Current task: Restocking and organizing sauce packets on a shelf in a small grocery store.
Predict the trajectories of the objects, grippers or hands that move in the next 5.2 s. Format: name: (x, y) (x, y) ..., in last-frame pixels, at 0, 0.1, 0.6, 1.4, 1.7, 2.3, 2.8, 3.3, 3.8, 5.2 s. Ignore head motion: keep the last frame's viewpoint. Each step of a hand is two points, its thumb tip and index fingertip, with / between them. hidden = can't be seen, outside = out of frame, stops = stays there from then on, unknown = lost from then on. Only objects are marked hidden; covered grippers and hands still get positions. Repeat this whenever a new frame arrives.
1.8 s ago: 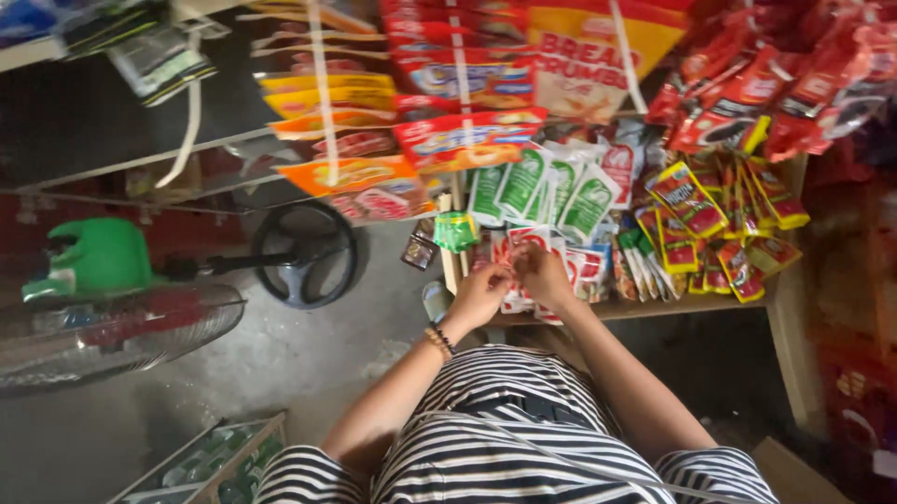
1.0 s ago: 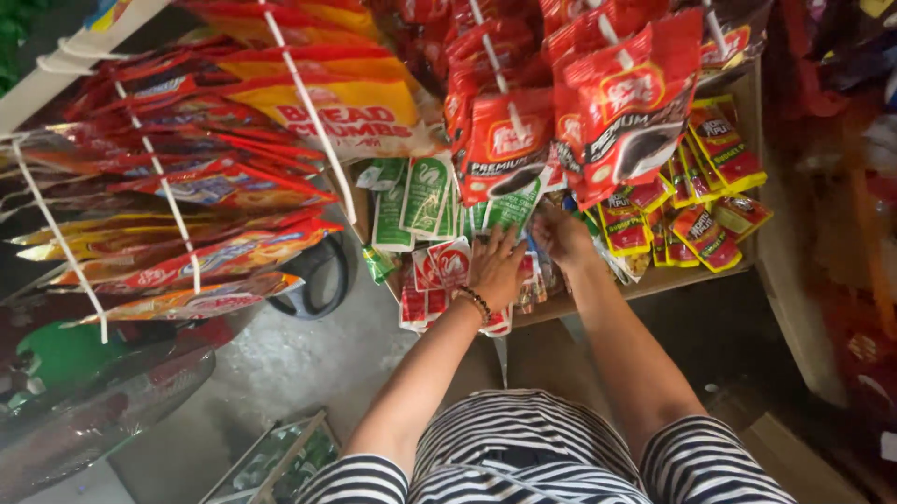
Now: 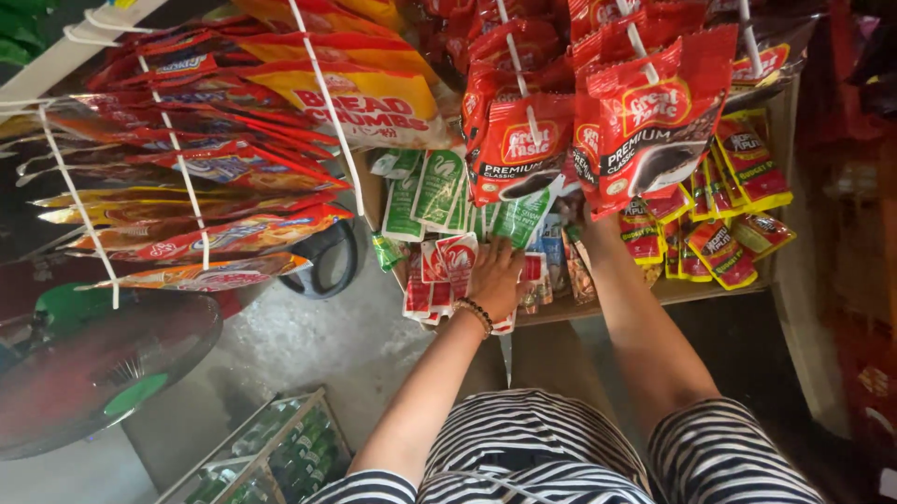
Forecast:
large red and white soy sauce pouch: hidden hidden (568, 245) (505, 274) (491, 283) (430, 332) (283, 381) (15, 481) outside outside
left hand: (531, 285)/(519, 250) (531, 285)/(519, 249) (540, 252)/(543, 272) (496, 277)/(496, 266) (482, 291)/(488, 278) (383, 295)/(382, 289) (211, 350)/(218, 346) outside outside outside
right hand: (582, 172)/(579, 177) (592, 184)/(595, 192) (577, 268)/(580, 280) (515, 296)/(512, 295) (497, 304)/(492, 272) (455, 355)/(457, 316) (331, 397)/(336, 369) (134, 456)/(127, 419) outside outside

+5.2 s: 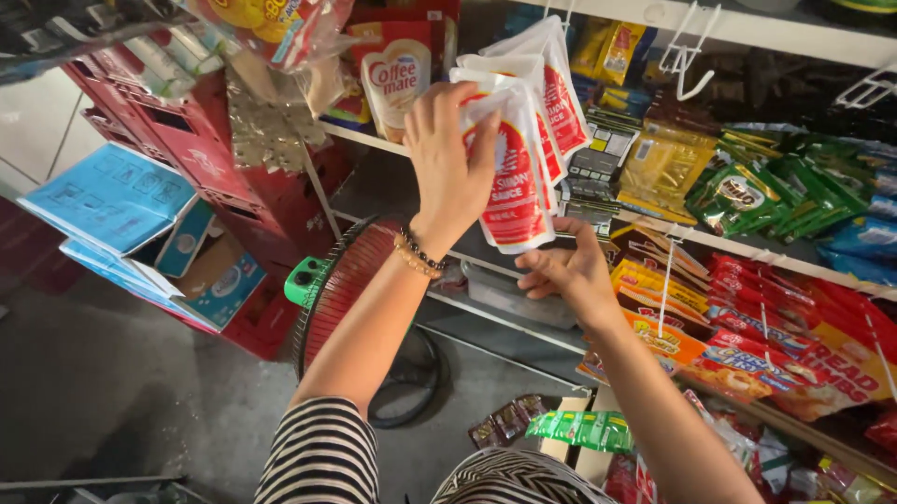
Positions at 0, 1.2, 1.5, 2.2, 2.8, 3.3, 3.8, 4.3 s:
large red and white soy sauce pouch: (510, 175) hidden hidden hidden hidden hidden (443, 121) (443, 121)
small red soy sauce packet: hidden (676, 442) (676, 442) (692, 447) (695, 444) (745, 406) (810, 322) (755, 233)
left hand: (496, 120)/(479, 91) (614, 405)/(604, 398) (631, 455)/(625, 453) (678, 469)/(681, 478) (675, 420)/(685, 416) (745, 383)/(745, 372) (809, 263)/(803, 246) (756, 172)/(750, 163)
right hand: (532, 254)/(552, 226) (691, 431)/(689, 426) (687, 461)/(688, 470) (679, 458)/(675, 459) (683, 488)/(680, 475) (711, 445)/(704, 430) (794, 338)/(767, 320) (773, 242)/(737, 241)

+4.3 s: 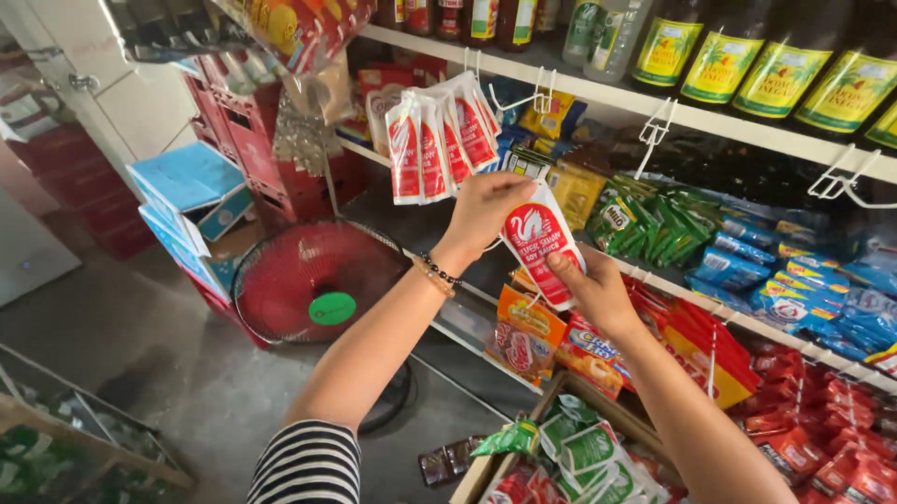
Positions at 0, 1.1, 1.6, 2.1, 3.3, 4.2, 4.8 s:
small red soy sauce packet: (541, 245) (470, 145) (484, 150) (504, 140) hidden hidden hidden
left hand: (530, 193)/(536, 193) (475, 66)/(475, 78) (488, 101)/(491, 101) (504, 85)/(506, 90) (506, 407)/(506, 406) outside outside
right hand: (555, 257)/(546, 262) (488, 141)/(474, 163) (491, 153)/(484, 172) (512, 148)/(509, 168) (525, 422)/(526, 420) outside outside

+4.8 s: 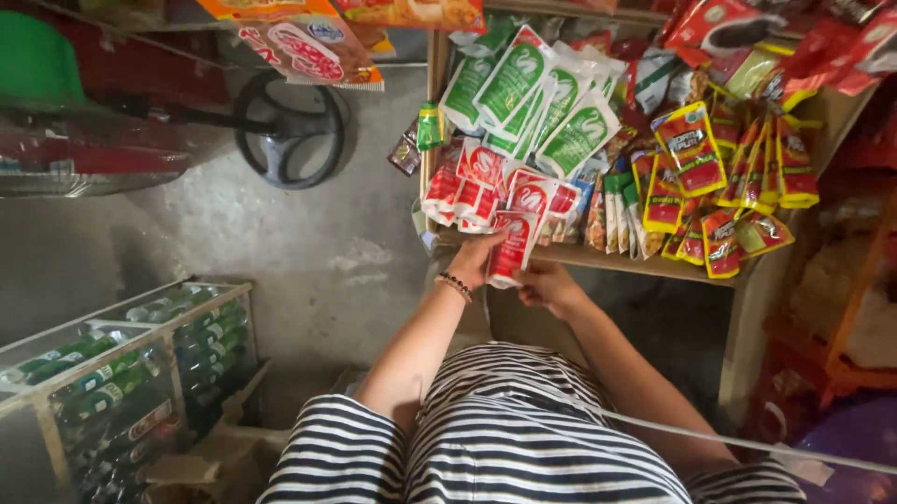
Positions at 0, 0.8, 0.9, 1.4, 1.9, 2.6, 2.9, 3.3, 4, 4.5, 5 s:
small red soy sauce packet: (510, 248) (412, 255) (364, 268) hidden hidden hidden hidden hidden hidden hidden hidden
left hand: (505, 229)/(511, 227) (417, 187)/(420, 171) (370, 171)/(376, 156) outside unknown
right hand: (512, 270)/(513, 274) (443, 273)/(441, 254) (420, 269)/(420, 253) (189, 125)/(219, 119) unknown

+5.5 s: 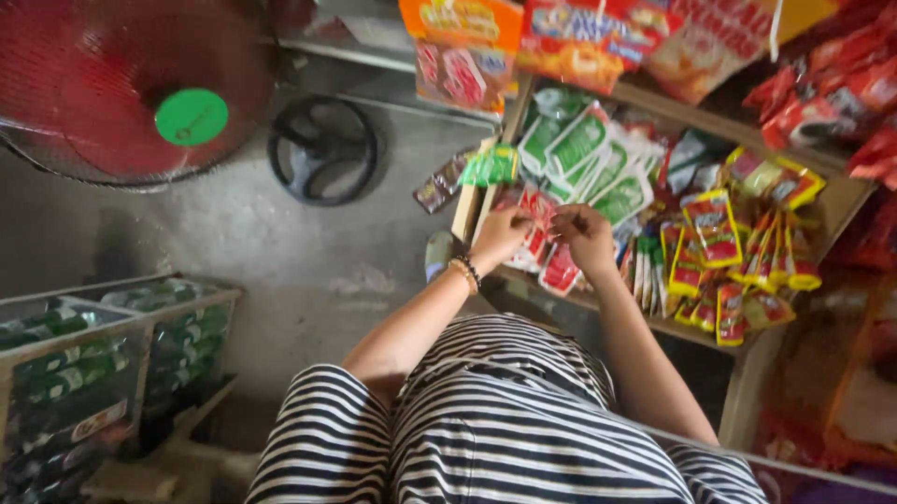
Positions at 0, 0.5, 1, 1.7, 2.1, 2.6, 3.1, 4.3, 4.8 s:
small red soy sauce packet: (561, 267) (555, 250) (556, 252) (539, 275) (556, 255) (534, 243) (432, 140) hidden outside
left hand: (531, 224)/(531, 223) (528, 275)/(523, 278) (536, 275)/(537, 278) (544, 257)/(548, 254) (563, 228)/(568, 216) (554, 207)/(550, 200) (428, 31)/(426, 29) unknown
right hand: (558, 221)/(556, 214) (559, 271)/(567, 262) (554, 269)/(550, 272) (528, 302)/(524, 308) (538, 291)/(541, 287) (522, 262)/(523, 253) (450, 153)/(446, 137) outside outside

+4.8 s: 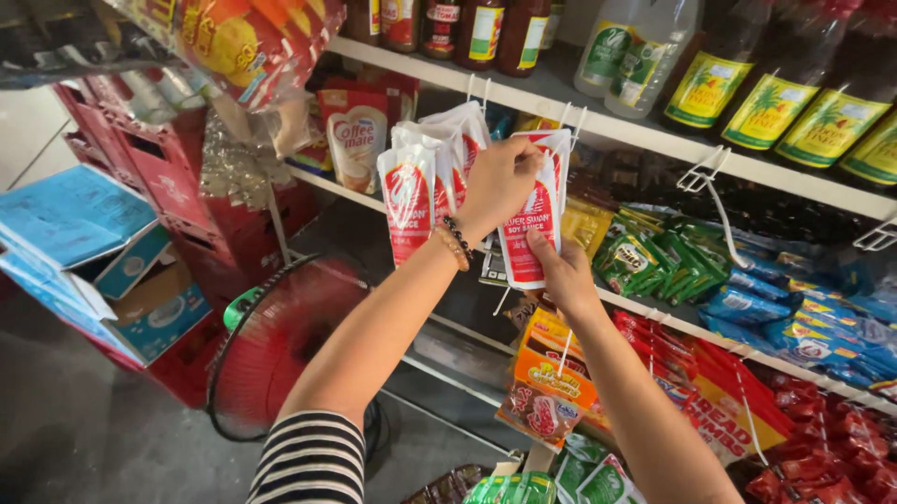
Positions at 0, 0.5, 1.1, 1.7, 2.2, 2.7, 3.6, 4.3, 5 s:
small red soy sauce packet: (530, 224) (547, 189) (555, 168) (605, 170) stops
small red soy sauce packet: outside outside outside outside outside outside outside outside (682, 383)
left hand: (541, 159)/(537, 162) (562, 139)/(557, 140) (557, 169)/(538, 146) (598, 378)/(595, 364) outside outside outside (728, 490)/(736, 480) (630, 364)/(623, 359)
right hand: (535, 233)/(524, 246) (549, 205)/(541, 222) (548, 224)/(544, 225) (608, 389)/(602, 383) outside outside outside outside (594, 429)/(602, 418)

